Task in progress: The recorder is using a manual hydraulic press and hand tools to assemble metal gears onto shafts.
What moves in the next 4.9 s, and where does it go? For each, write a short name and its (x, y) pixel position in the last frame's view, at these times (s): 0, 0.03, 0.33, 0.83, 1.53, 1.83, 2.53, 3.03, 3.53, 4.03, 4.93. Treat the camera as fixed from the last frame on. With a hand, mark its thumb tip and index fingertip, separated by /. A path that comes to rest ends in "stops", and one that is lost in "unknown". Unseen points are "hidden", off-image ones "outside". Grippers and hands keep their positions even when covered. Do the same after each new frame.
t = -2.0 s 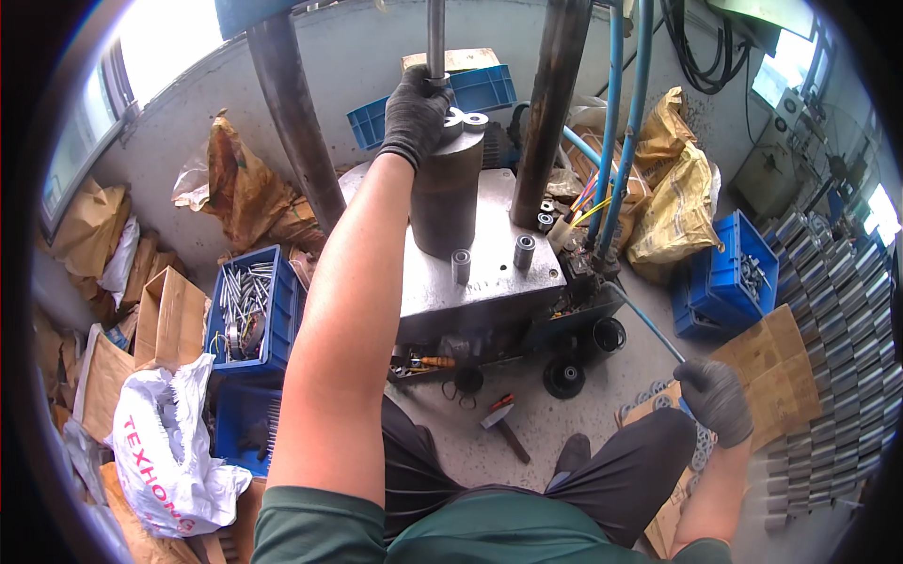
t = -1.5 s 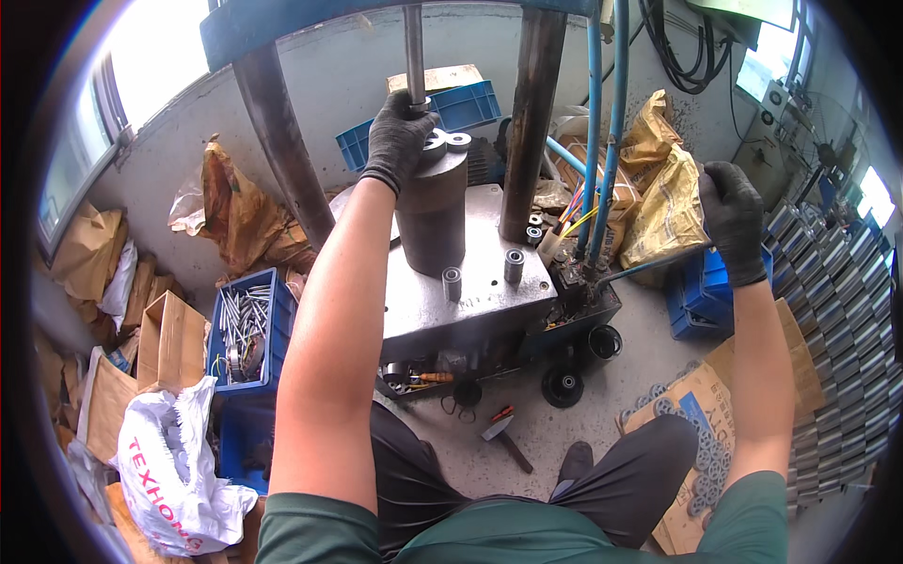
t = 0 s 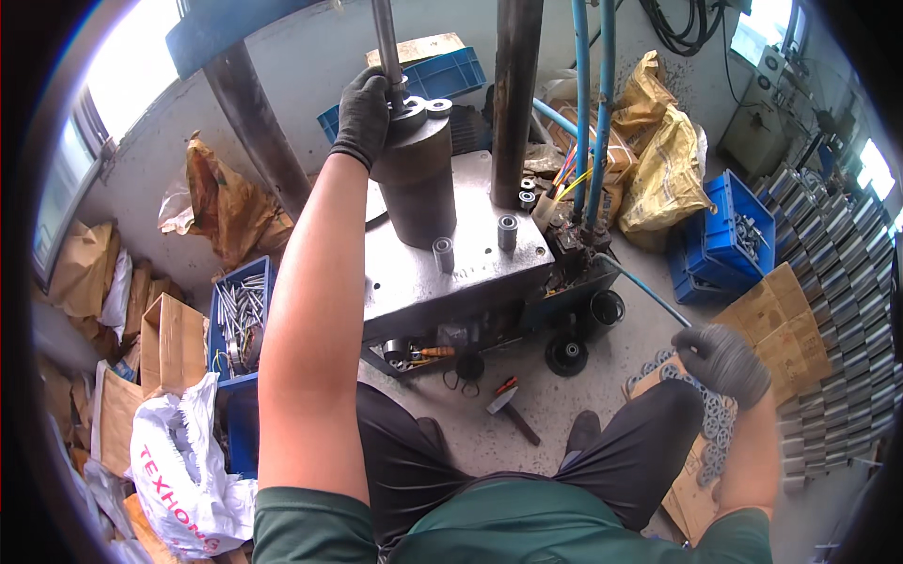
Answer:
blue press lever with ball knob: (652, 296) (652, 293) (652, 291) (653, 293) (651, 295) (649, 289) (662, 204) (664, 204) (673, 215) (677, 283) (677, 283)
small ball bearing: (443, 245) (443, 245) (443, 245) (443, 245) (443, 245) (443, 245) (443, 245) (443, 245) (441, 244) (445, 245) (506, 321)
left hand: (382, 84)/(400, 75) (382, 84)/(400, 76) (382, 83)/(400, 77) (382, 84)/(401, 79) (382, 86)/(399, 83) (383, 85)/(402, 81) (381, 80)/(396, 69) (339, 76)/(354, 74) (434, 244)/(429, 224) (444, 249)/(442, 249) (480, 312)/(479, 286)
right hand: (684, 356)/(680, 346) (685, 352)/(680, 341) (690, 350)/(683, 336) (688, 347)/(681, 336) (689, 354)/(681, 342) (695, 337)/(688, 323) (684, 95)/(692, 102) (687, 116)/(690, 114) (694, 137)/(708, 143) (607, 359)/(609, 346) (510, 337)/(509, 318)

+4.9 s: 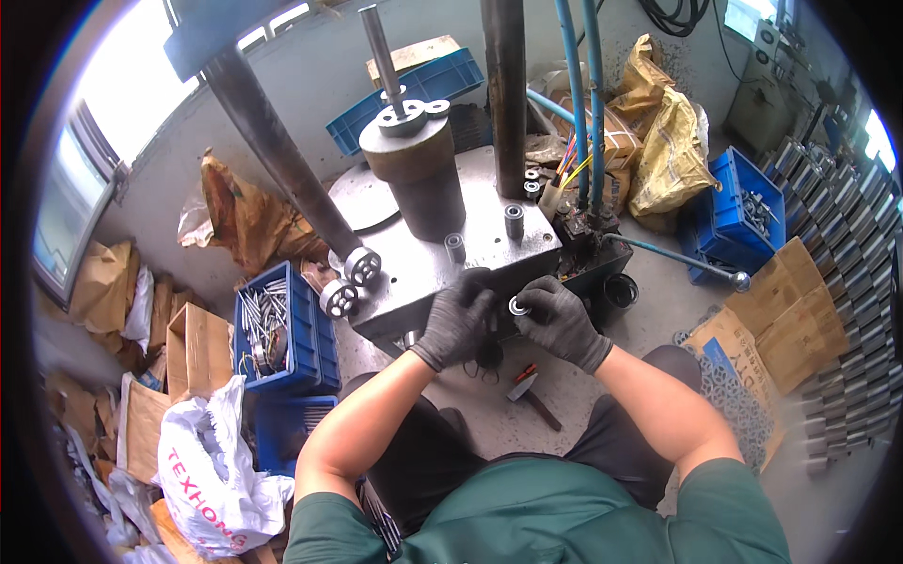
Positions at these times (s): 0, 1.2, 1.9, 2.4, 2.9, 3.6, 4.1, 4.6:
blue press lever with ball knob: (680, 258) (680, 258) (680, 258) (680, 258) (673, 246) (663, 228) (653, 179) (660, 180)
steel shaft with gear: (401, 117) (401, 113) (389, 108) (390, 100) (404, 83) (403, 81) (404, 81) (412, 72)
long steel pressing tube: (381, 51) (381, 52) (332, 67) (296, 110) (325, 47) (333, 31) (332, 32) (362, 9)
small ball bearing: (518, 305) (539, 238) (419, 114) (437, 108) (433, 111) stops
left hand: (493, 297)/(491, 273) (408, 100)/(398, 94) (393, 91)/(373, 84) (385, 87)/(370, 85) (400, 67)/(397, 69) (397, 62)/(394, 62) (393, 64)/(388, 66) (410, 55)/(403, 58)
right hand: (523, 320)/(521, 301) (527, 240)/(520, 226) (420, 121)/(422, 108) (425, 119)/(434, 92) (465, 138)/(456, 121) (688, 205)/(691, 191) (640, 79)/(657, 54) (664, 94)/(666, 90)

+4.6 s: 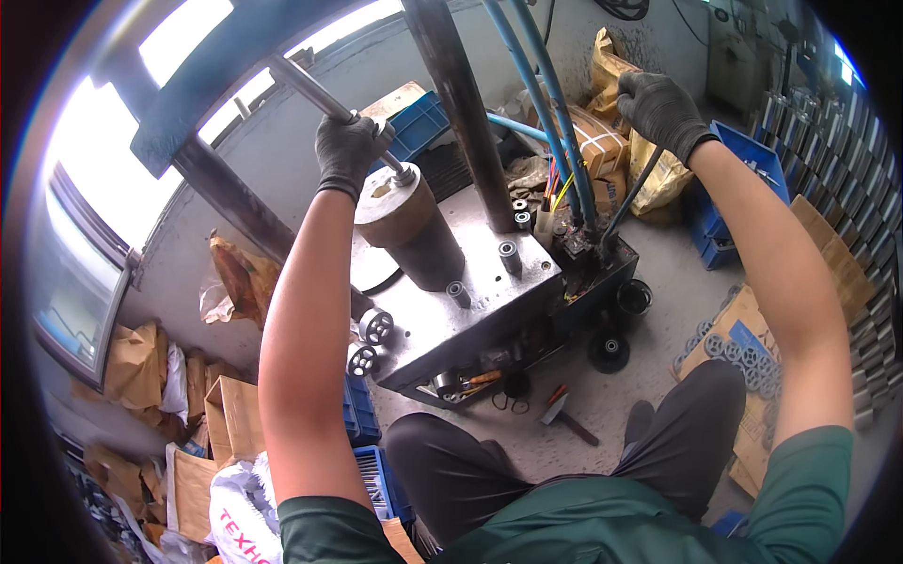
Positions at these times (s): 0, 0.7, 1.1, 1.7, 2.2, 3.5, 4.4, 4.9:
blue press lever with ball knob: (639, 183) (647, 239) (637, 256) (656, 279) (655, 280) (651, 248) (655, 275) (654, 270)
long steel pressing tube: (312, 89) (332, 69) (343, 66) (336, 67) (336, 66) (347, 75) stops
left hand: (370, 121)/(365, 125) (389, 114)/(373, 114) (400, 119)/(378, 114) (391, 116)/(371, 110) (388, 116)/(372, 113) (391, 119)/(374, 114) (379, 112)/(373, 112) (384, 115)/(375, 114)
right hand: (622, 94)/(624, 88) (678, 205)/(674, 176) (679, 291)/(668, 271) (704, 338)/(698, 328) (697, 341)/(706, 334) (695, 232)/(682, 202) (702, 322)/(689, 306) (701, 315)/(691, 304)

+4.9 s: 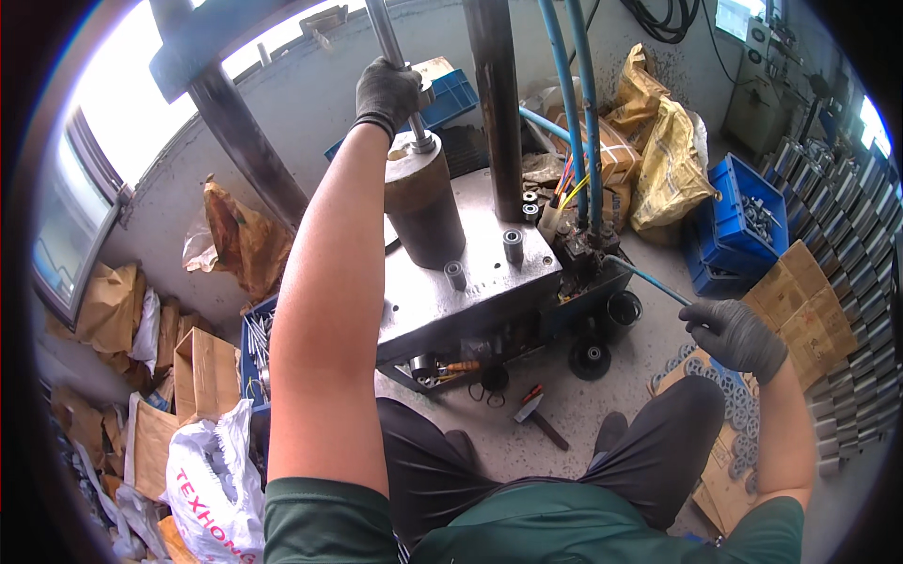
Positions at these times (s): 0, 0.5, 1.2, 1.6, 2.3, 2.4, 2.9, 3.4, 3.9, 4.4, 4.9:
blue press lever with ball knob: (656, 283) (655, 281) (660, 203) (667, 230) (678, 270) stops
steel shaft with gear: (412, 97) (410, 98) (411, 103) (495, 236) (533, 331) (527, 330) (520, 371) (546, 386) (691, 370) (792, 491) outside
long steel pressing tube: (384, 31) (387, 36) (381, 36) (490, 330) (501, 266) (495, 265) (476, 281) (477, 267) hidden hidden hidden
small ball bearing: (423, 142) (423, 144) (419, 142) (471, 227) (555, 376) (550, 374) (531, 416) (560, 427) (665, 426) (772, 526) outside
left hand: (416, 80)/(405, 78) (412, 77)/(403, 77) (422, 82)/(415, 78) (522, 238)/(511, 212) (512, 296)/(524, 298) (506, 292)/(520, 293) (507, 314)/(531, 331) (559, 353)/(559, 352) (543, 376)/(550, 368) (548, 415)/(555, 407) (578, 390)/(588, 386)
right hand: (698, 334)/(689, 322) (697, 318)/(690, 303) (668, 109)/(673, 109) (695, 153)/(699, 153) (593, 363)/(593, 352) (584, 359)/(584, 348) (562, 361)/(551, 367) (564, 361)/(537, 375) (728, 357)/(687, 344) (805, 486)/(797, 484) outside

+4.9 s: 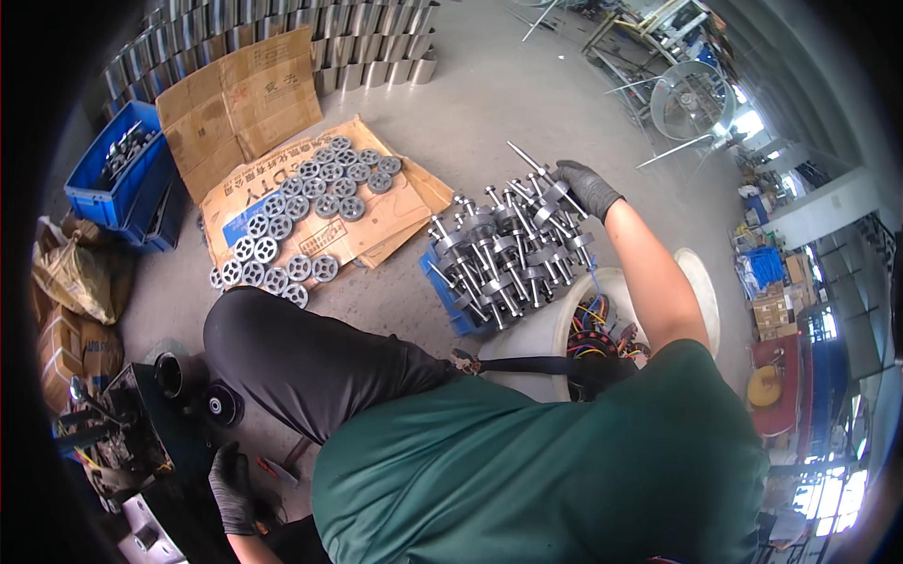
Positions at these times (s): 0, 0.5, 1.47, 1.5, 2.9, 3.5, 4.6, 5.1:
steel shaft with gear: (552, 188) (582, 213) (551, 213) (552, 213) hidden hidden hidden hidden
plain steel shaft: hidden hidden hidden hidden hidden hidden (414, 535) (432, 562)
left hand: (240, 462)/(235, 446) (234, 447)/(232, 432) (241, 478)/(238, 469) (243, 480)/(239, 469) (446, 499)/(444, 501) (420, 519)/(419, 525) (404, 523)/(402, 522) (422, 559)/(422, 563)
right hand: (556, 172)/(550, 177) (574, 200)/(578, 214) (547, 177)/(554, 192) (548, 177)/(555, 192) (196, 403)/(192, 401) (173, 386)/(172, 374) (176, 371)/(179, 357) (175, 382)/(176, 369)

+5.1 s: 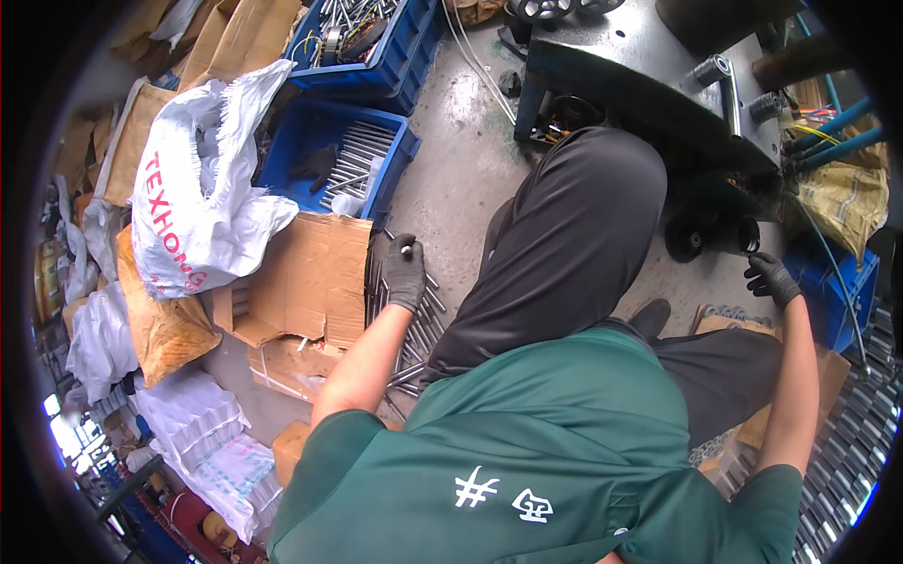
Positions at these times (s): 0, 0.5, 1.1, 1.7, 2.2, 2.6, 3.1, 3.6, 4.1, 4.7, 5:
plain steel shaft: (404, 248) (387, 254) (384, 241) (390, 244) (411, 232) (426, 215) (402, 148) (408, 155) (447, 212) (402, 100) (699, 26)
left hand: (418, 244)/(411, 237) (389, 249)/(388, 248) (387, 234)/(387, 234) (389, 234)/(390, 233) (421, 229)/(418, 228) (438, 218)/(435, 214) (416, 143)/(413, 142) (419, 153)/(417, 155) (462, 213)/(458, 210) (387, 90)/(414, 93) outside/(698, 11)
right hand: (751, 257)/(748, 256) (751, 251)/(747, 249) (752, 254)/(749, 252) (755, 256)/(751, 254) (754, 259)/(751, 258) (753, 234)/(749, 225) (763, 256)/(759, 248) (761, 273)/(758, 267) (763, 274)/(759, 270) (775, 226)/(776, 203) (786, 218)/(785, 195)

